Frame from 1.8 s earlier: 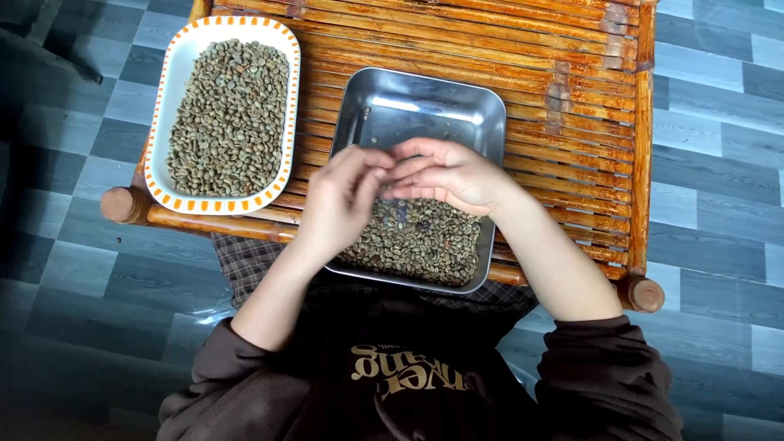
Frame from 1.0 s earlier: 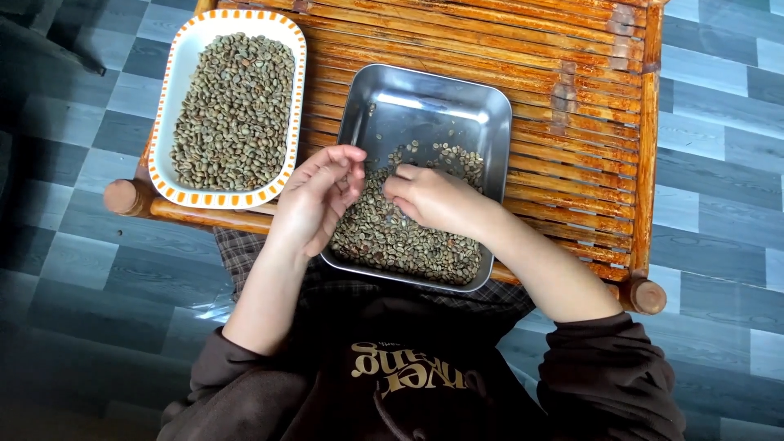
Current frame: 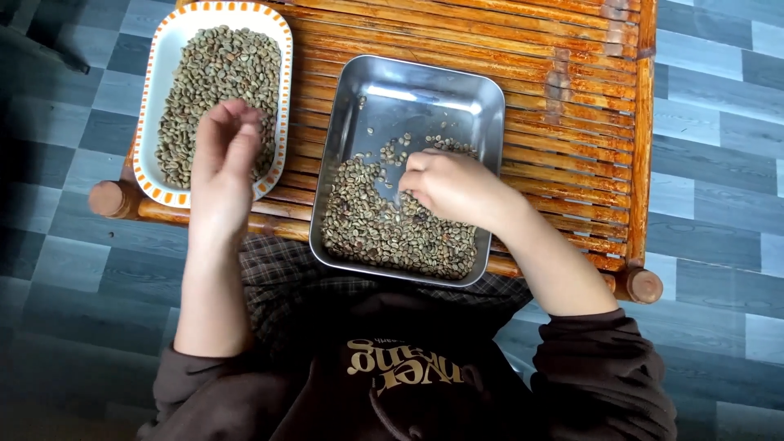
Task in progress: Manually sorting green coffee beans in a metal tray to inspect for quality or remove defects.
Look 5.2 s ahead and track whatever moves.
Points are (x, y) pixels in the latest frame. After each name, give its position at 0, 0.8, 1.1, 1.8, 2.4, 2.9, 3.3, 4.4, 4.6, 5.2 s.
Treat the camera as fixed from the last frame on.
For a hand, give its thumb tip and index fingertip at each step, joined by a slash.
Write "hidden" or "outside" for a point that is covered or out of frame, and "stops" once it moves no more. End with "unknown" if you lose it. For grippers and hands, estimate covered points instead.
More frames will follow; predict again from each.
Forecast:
left hand: (252, 128)/(246, 104) (383, 187)/(385, 171) (389, 192)/(391, 180) (376, 185)/(379, 181) (404, 190)/(401, 190) (361, 200)/(353, 197) (354, 200)/(348, 196) (382, 190)/(381, 189) (381, 189)/(378, 189) (349, 196)/(343, 190)
right hand: (417, 190)/(406, 191) (417, 196)/(408, 179) (419, 195)/(404, 173) (429, 168)/(422, 160) (436, 150)/(426, 148) (416, 184)/(409, 186) (398, 209)/(396, 207) (425, 170)/(412, 182) (409, 184)/(403, 189) (391, 212)/(391, 212)

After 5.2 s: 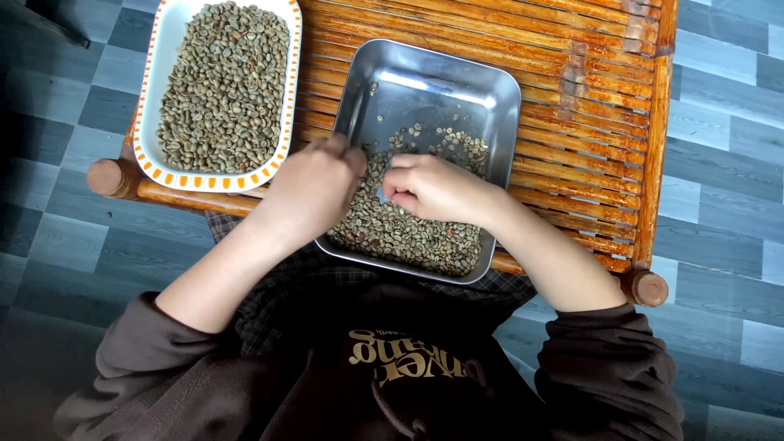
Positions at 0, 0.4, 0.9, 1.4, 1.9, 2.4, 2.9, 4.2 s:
few green coffee beans: hidden hidden hidden hidden (452, 136) (431, 122) hidden hidden
left hand: (353, 180)/(347, 174) (358, 188)/(362, 187) (361, 189)/(374, 189) (365, 195)/(376, 182) (415, 195)/(416, 191) (424, 229)/(429, 222) (432, 215)/(441, 216) (398, 197)/(407, 193)
right hand: (396, 198)/(396, 198) (401, 198)/(404, 195) (404, 200)/(407, 196) (406, 194)/(404, 192) (452, 124)/(446, 118) (447, 80)/(411, 102) (382, 51)/(357, 68) (447, 195)/(436, 195)

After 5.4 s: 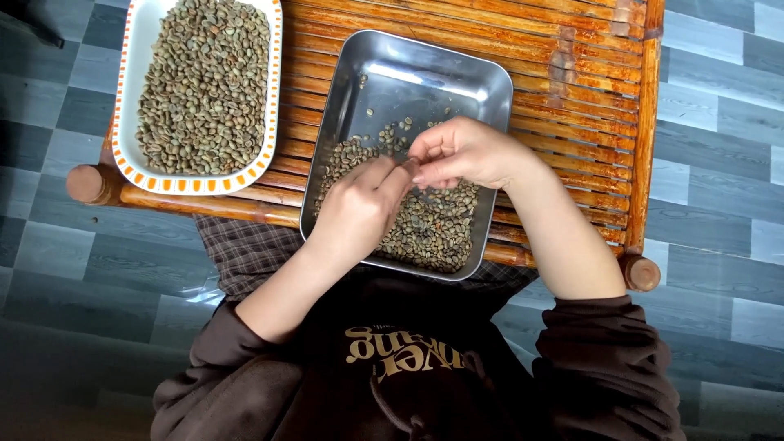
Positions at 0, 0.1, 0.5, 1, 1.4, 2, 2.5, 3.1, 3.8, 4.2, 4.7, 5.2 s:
few green coffee beans: hidden hidden hidden hidden hidden hidden hidden hidden (363, 174) (384, 179) hidden hidden
left hand: (402, 176)/(406, 174) (400, 174)/(400, 177) (354, 165)/(379, 147) (363, 162)/(385, 152) (326, 145)/(351, 140) (294, 129)/(268, 90) (432, 201)/(440, 195) (365, 171)/(382, 170) (341, 150)/(378, 130) (369, 150)/(401, 149) (216, 102)/(196, 69) (367, 220)/(373, 221)
right hand: (416, 177)/(415, 174) (414, 181)/(412, 174) (429, 202)/(424, 196) (439, 176)/(431, 178) (450, 158)/(436, 159) (450, 191)/(440, 190) (460, 142)/(453, 155) (435, 187)/(428, 192) (438, 182)/(426, 185) (438, 152)/(406, 162) (420, 198)/(410, 202) (419, 189)/(414, 186)

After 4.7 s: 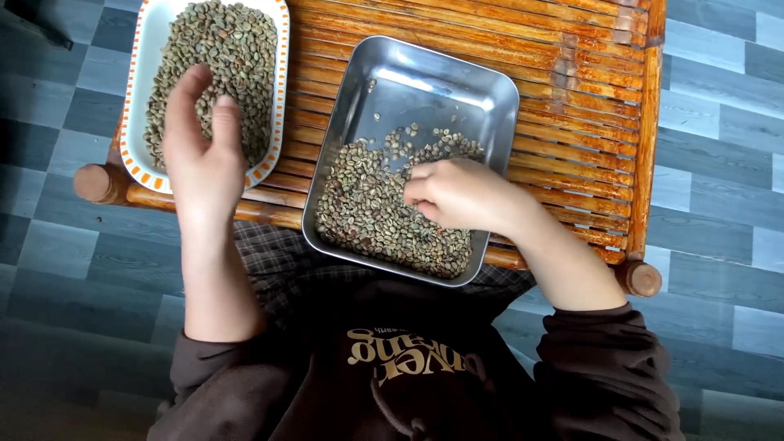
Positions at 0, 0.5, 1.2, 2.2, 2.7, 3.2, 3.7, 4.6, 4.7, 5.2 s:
left hand: (225, 104)/(205, 72) (372, 222)/(378, 223) (379, 198)/(381, 183) (382, 188)/(389, 187) (407, 179)/(412, 176) (390, 178)/(386, 181) (380, 175)/(380, 175) (373, 179)/(377, 168) (376, 180)/(384, 167) (360, 176)/(368, 154)
right hand: (424, 201)/(414, 204) (423, 192)/(418, 189) (437, 168)/(423, 163) (449, 149)/(439, 137) (435, 180)/(423, 177) (435, 194)/(430, 187) (423, 188)/(418, 191) (414, 203)/(426, 201) (417, 205)/(429, 199) (423, 202)/(428, 207)

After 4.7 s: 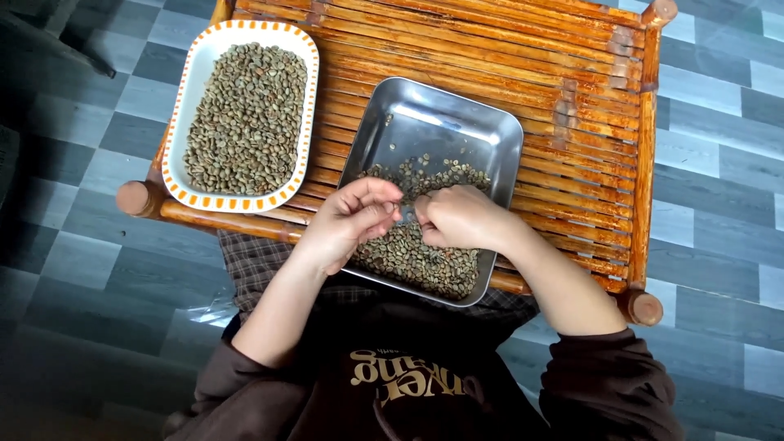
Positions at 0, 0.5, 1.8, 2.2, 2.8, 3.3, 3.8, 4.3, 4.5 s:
left hand: (391, 206)/(398, 195) (376, 203)/(384, 183) (426, 236)/(428, 225) (412, 199)/(431, 207) (232, 131)/(266, 130) (346, 174)/(353, 181) (378, 207)/(378, 200) (382, 218)/(386, 210) (390, 228)/(396, 221)
right hand: (428, 231)/(440, 225) (434, 228)/(439, 233) (450, 212)/(461, 206) (431, 225)/(424, 227) (443, 193)/(430, 173) (435, 190)/(424, 191) (427, 216)/(417, 215) stops

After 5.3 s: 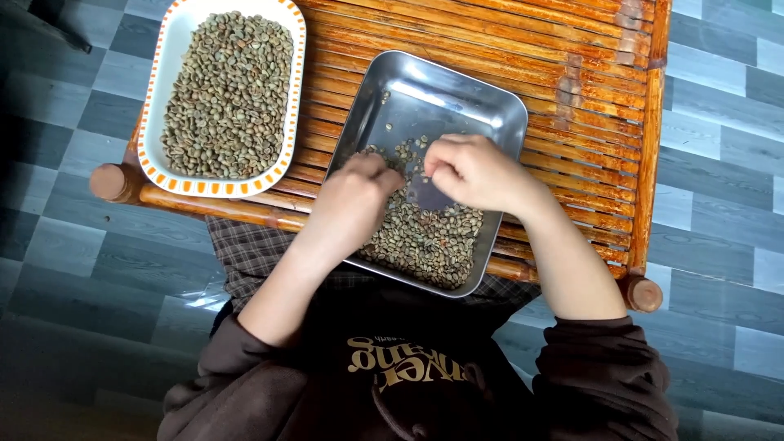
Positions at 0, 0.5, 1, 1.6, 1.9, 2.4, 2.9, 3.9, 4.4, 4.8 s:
left hand: (384, 187)/(393, 185) (394, 187)/(397, 186) (394, 199)/(378, 199) (385, 221)/(395, 221) (416, 215)/(427, 214) (435, 217)/(436, 212) (348, 187)/(372, 178) (423, 192)/(424, 190) (401, 189)/(403, 183) (404, 194)/(402, 192)
right hand: (442, 165)/(435, 173) (450, 181)/(441, 185) (442, 227)/(436, 223) (445, 209)/(428, 199) (450, 200)/(431, 186) (468, 155)/(458, 158) (475, 189)/(463, 186) (450, 183)/(446, 183) (452, 173)/(445, 169) (456, 164)/(445, 168)

